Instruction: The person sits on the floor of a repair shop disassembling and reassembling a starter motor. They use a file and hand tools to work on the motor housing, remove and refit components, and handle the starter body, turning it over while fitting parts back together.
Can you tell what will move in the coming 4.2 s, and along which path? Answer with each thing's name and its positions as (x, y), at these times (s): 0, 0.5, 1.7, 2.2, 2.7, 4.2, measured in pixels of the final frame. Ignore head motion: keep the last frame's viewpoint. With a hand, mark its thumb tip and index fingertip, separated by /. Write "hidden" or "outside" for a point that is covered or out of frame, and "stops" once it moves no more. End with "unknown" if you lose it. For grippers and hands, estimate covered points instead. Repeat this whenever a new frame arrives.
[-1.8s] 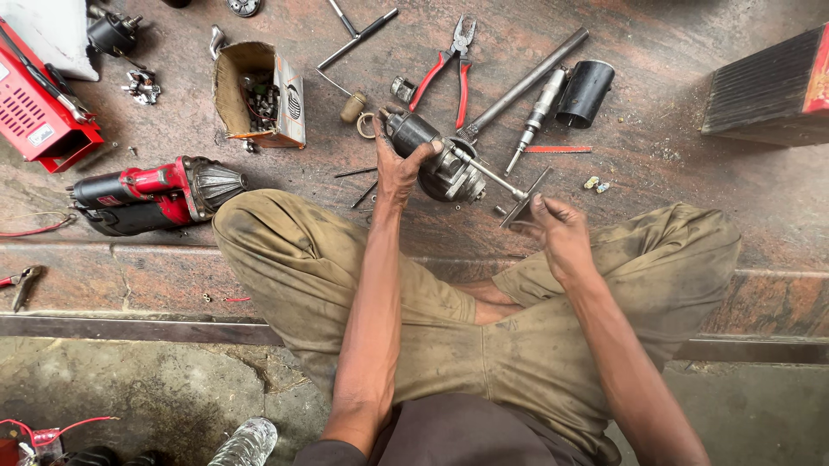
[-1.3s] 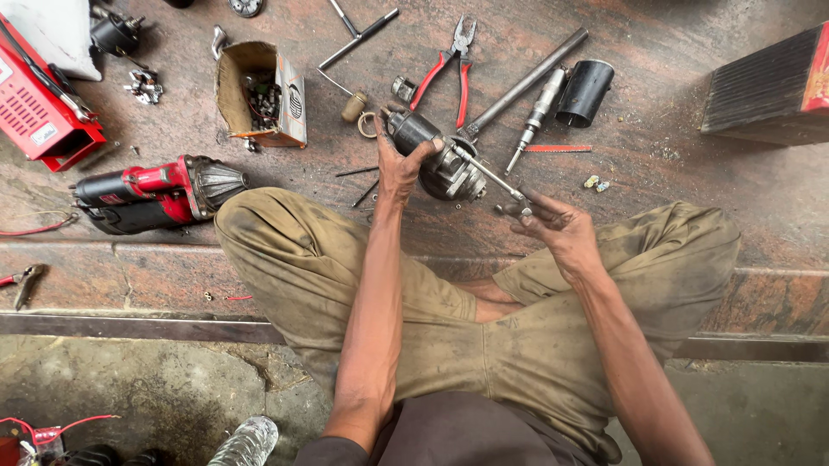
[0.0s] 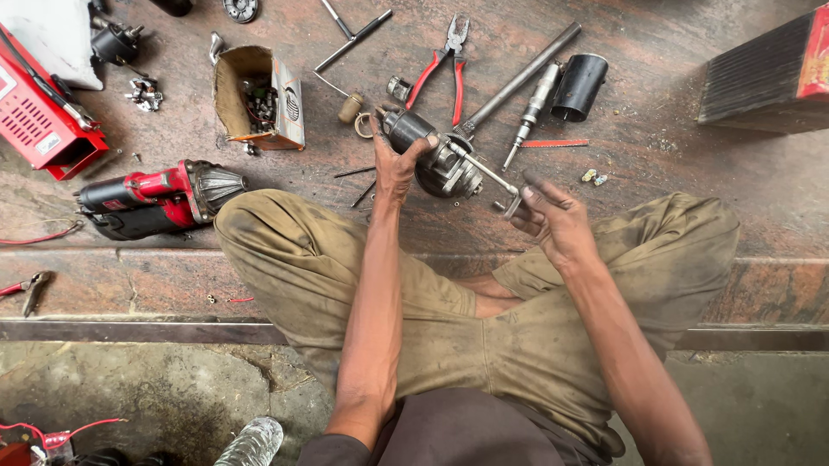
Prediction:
T-handle socket wrench: (500, 181) (499, 182) (521, 185) (516, 189) stops
left hand: (431, 141)/(373, 109) (431, 141)/(376, 108) (388, 109)/(373, 95) (408, 120)/(394, 93) (414, 135)/(393, 97) (415, 134)/(411, 118)
right hand: (528, 196)/(526, 174) (524, 201)/(524, 177) (539, 200)/(542, 202) (427, 235)/(420, 212) (409, 247)/(401, 231) (516, 250)/(525, 239)

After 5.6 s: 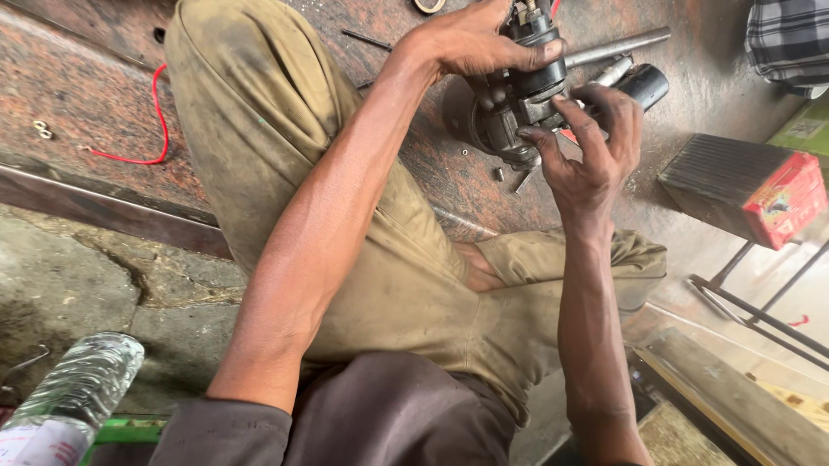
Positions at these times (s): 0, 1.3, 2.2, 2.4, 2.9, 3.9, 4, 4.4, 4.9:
black and silver starter motor: (528, 93) (525, 95) (502, 80) (505, 85) (504, 84) (477, 85) (472, 86) (466, 98) (473, 101)
T-handle socket wrench: (527, 175) hidden (521, 158) (518, 152) (529, 163) (533, 164) (536, 165) (560, 151) (560, 151)
left hand: (559, 58)/(530, 49) (530, 97)/(501, 1) (514, 85)/outside (512, 85)/outside (512, 82)/outside (469, 94)/outside (462, 97)/outside (466, 114)/outside (465, 120)/(451, 26)
right hand: (518, 132)/(548, 108) (534, 136)/(536, 129) (518, 165)/(520, 151) (524, 157)/(521, 151) (518, 154)/(525, 148) (520, 183)/(547, 148) (525, 181)/(555, 145) (549, 175)/(576, 147) (514, 195)/(527, 170)

